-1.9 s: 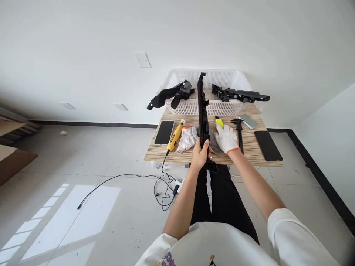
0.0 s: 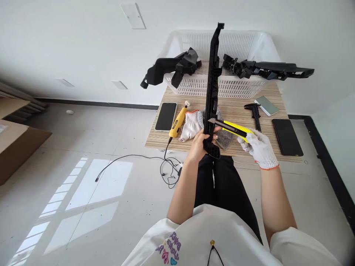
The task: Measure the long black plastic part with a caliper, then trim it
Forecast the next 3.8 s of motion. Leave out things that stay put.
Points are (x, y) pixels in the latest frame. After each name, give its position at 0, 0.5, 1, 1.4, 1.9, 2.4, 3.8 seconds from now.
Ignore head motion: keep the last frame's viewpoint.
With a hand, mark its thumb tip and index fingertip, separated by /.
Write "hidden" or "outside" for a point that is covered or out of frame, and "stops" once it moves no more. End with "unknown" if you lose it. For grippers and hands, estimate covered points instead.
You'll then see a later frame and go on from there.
long black plastic part: (212, 92) (211, 97) (212, 100) (219, 104) (218, 109) (216, 105) (211, 111)
yellow utility knife: (233, 129) (247, 124) (253, 128) (250, 130) (237, 133) (235, 137) (234, 127)
left hand: (210, 135)/(214, 130) (214, 121)/(221, 127) (215, 121)/(219, 126) (224, 125)/(223, 123) (225, 117)/(222, 119) (222, 117)/(222, 119) (218, 123)/(215, 127)
right hand: (246, 131)/(244, 132) (259, 129)/(249, 123) (255, 140)/(246, 126) (255, 138)/(247, 129) (235, 138)/(236, 136) (235, 140)/(234, 137) (233, 127)/(234, 129)

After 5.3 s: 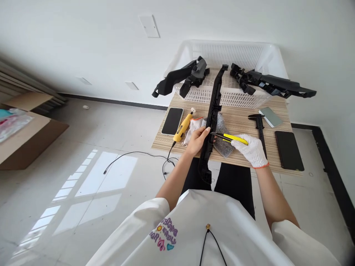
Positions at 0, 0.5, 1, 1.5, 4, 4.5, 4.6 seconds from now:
left hand: (212, 126)/(211, 134) (211, 127)/(212, 132) (215, 115)/(213, 117) (213, 126)/(214, 116) (182, 125)/(167, 119) (180, 128)/(170, 118) (178, 124)/(172, 119)

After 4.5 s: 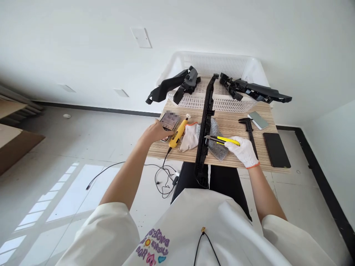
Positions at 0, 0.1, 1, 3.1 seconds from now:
smartphone with light case: (168, 123) (166, 123) (154, 118) (163, 130)
left hand: (174, 134)/(164, 124) (172, 130)/(166, 126) (149, 119)/(161, 118) (156, 126)/(157, 124)

